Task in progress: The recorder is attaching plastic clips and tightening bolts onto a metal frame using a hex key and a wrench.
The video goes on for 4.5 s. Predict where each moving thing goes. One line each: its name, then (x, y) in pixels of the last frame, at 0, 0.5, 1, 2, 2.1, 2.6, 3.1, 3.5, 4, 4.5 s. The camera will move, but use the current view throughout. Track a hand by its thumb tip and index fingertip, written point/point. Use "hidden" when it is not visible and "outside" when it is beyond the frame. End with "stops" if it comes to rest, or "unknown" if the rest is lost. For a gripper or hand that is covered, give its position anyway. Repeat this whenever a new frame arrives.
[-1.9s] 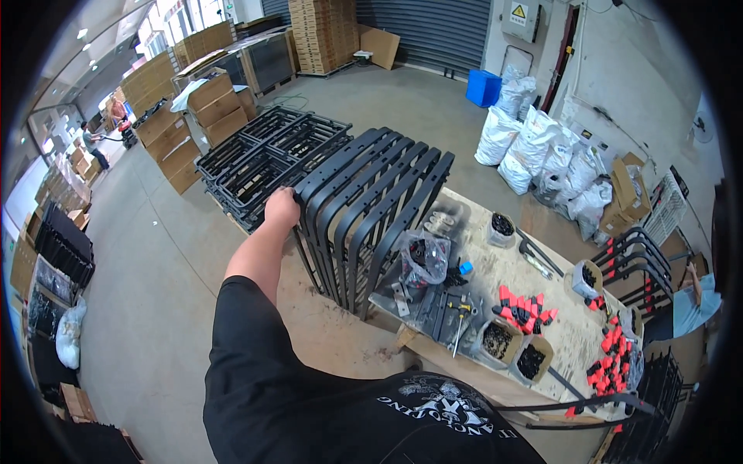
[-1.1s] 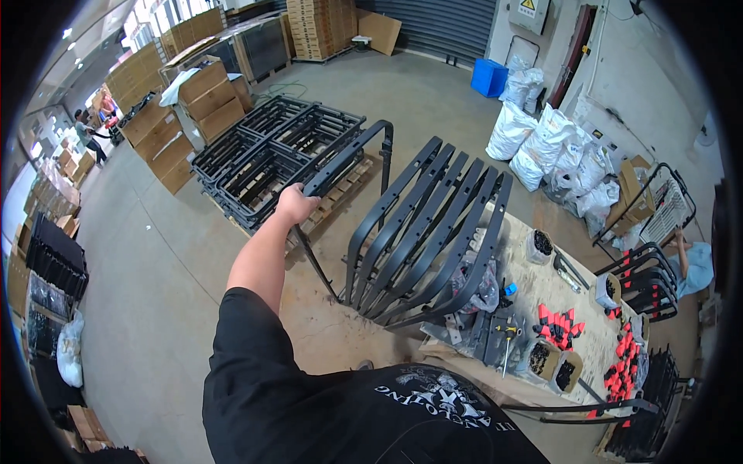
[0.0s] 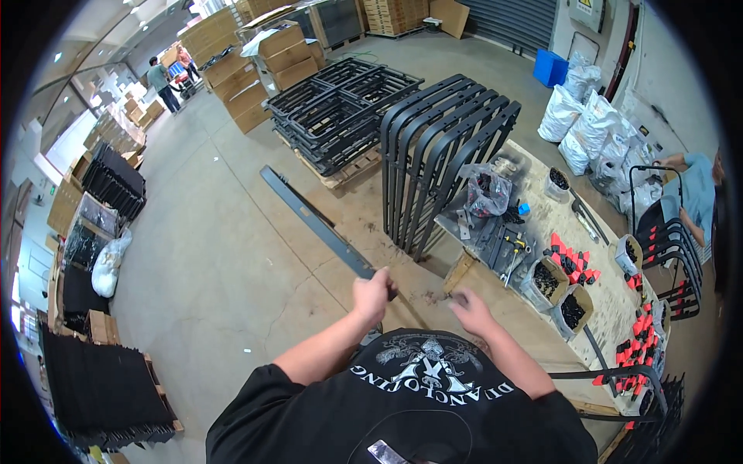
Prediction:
black U-shaped metal frame: (316, 224) (131, 294) (220, 242) (624, 322) (636, 318) (662, 264) (628, 212) (607, 259) (564, 269) (560, 266)
left hand: (385, 267)/(385, 279) (353, 280)/(353, 281) (281, 261)/(276, 264) (474, 221)/(466, 233) (474, 213)/(468, 224) (491, 188)/(487, 198) (499, 193)/(491, 203) (486, 187)/(479, 199) (455, 177)/(454, 185) (460, 167)/(458, 175)
right hand: (451, 310)/(456, 294) (394, 277)/(392, 259) (452, 278)/(460, 280) (581, 346)/(587, 351) (584, 337)/(590, 341) (593, 306)/(595, 305) (552, 353)/(555, 361) (587, 312)/(585, 311) (547, 316)/(546, 317) (551, 312)/(549, 308)

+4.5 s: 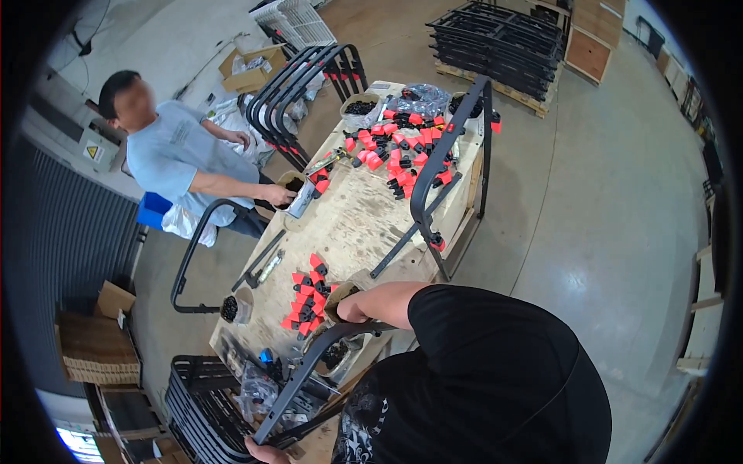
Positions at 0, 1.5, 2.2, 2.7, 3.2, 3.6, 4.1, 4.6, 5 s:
black U-shaped metal frame: (302, 374) outside stops
handful of small black bolts: hidden hidden hidden hidden hidden hidden hidden (509, 401) (424, 376)
left hand: (242, 430)/(250, 429) (340, 337)/(334, 328) (339, 332)/(337, 329) (340, 326)/(339, 323) (346, 325)/(341, 320) (344, 310)/(340, 309) (345, 301)/(348, 306) (325, 319)/(327, 327) (379, 381)/(375, 375)
right hand: (367, 314)/(363, 315) (534, 423)/(536, 423) (533, 400)/(535, 406) (519, 396)/(521, 398) (520, 408)/(524, 410) (514, 399)/(518, 400) (521, 408)/(525, 410) (508, 385)/(506, 393) (415, 354)/(413, 367)

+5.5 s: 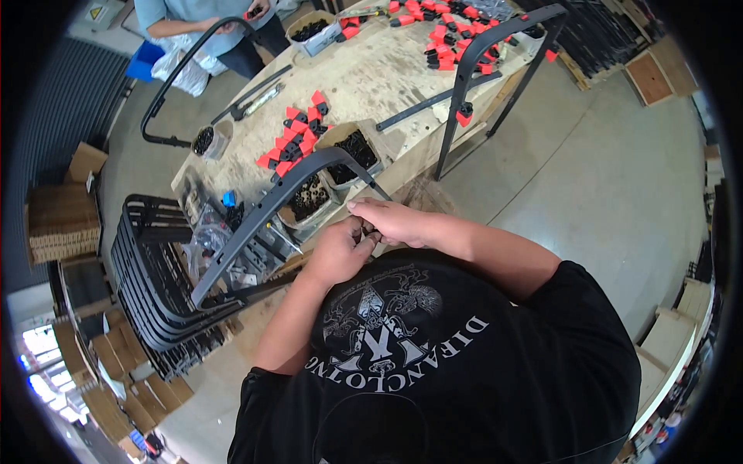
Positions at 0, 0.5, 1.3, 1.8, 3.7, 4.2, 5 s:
handful of small black bolts: (369, 232) (382, 210) (452, 177) (481, 211) hidden hidden (396, 181)
left hand: (374, 240)/(368, 228) (370, 216)/(372, 224) (341, 212)/(338, 224) (267, 172)/(262, 177) (398, 220)/(383, 213) (393, 211)/(396, 204) (391, 202)/(392, 198)
right hand: (353, 201)/(349, 217) (384, 213)/(381, 217) (436, 163)/(448, 170) (474, 196)/(472, 199) (384, 180)/(381, 189) (389, 174)/(389, 178) (385, 172)/(381, 175)

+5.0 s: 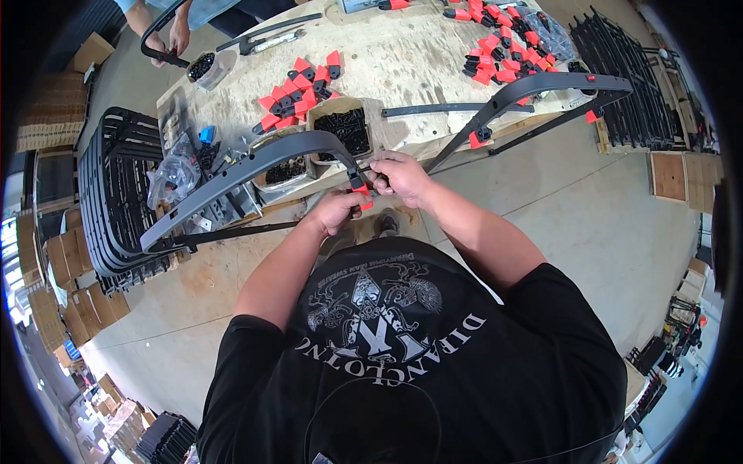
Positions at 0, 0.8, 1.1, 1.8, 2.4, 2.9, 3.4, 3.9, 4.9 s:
red and black plastic clip: (361, 193) (359, 186) (353, 179) stops
handful of small black bolts: (381, 179) (376, 189) (375, 193) (356, 211) (349, 217) hidden hidden hidden hidden
left hand: (368, 197)/(370, 192) (366, 201)/(369, 193) (347, 209)/(350, 200) (336, 202)/(361, 188) (347, 196)/(359, 201) (347, 180)/(345, 183) (339, 168)/(341, 185) (344, 179)/(337, 182) (342, 173)/(346, 176)
right hand: (372, 165)/(367, 166) (360, 162)/(365, 175) (378, 153)/(365, 181) (356, 221)/(356, 205) (359, 208)/(365, 197) (359, 176)/(366, 173) stops

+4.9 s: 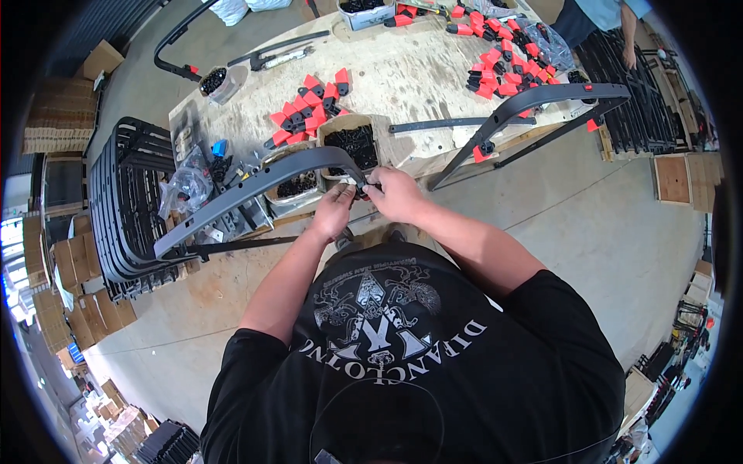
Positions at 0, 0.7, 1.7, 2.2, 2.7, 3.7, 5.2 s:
red and black plastic clip: hidden hidden (307, 238) (255, 264) (237, 276) (225, 264) (211, 259)
handful of small black bolts: hidden hidden hidden (250, 271) (228, 282) hidden (204, 281)
left hand: (351, 187)/(356, 190) (311, 126)/(308, 123) (298, 233)/(302, 236) (255, 275)/(250, 266) (226, 287)/(226, 284) (213, 259)/(217, 262) (185, 264)/(203, 261)
right hand: (368, 189)/(374, 184) (453, 261)/(459, 263) (316, 253)/(311, 230) (246, 252)/(235, 257) (226, 275)/(227, 272) (217, 267)/(222, 260) (219, 275)/(223, 257)

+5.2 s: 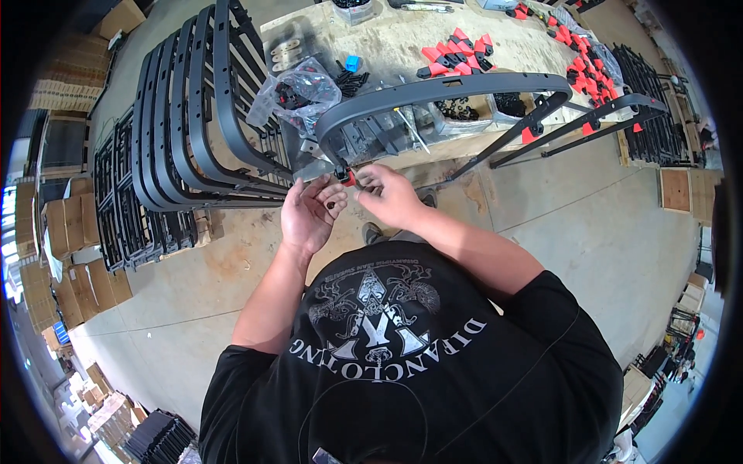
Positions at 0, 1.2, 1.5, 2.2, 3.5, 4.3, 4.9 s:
left hand: (303, 178)/(333, 178) (338, 178)/(331, 180) stops
right hand: (360, 196)/(364, 175) (353, 172)/(348, 168) (351, 174)/(349, 170) (348, 165)/(354, 173) (351, 152)/(352, 181) (344, 163)/(347, 171) (369, 191)/(373, 208)

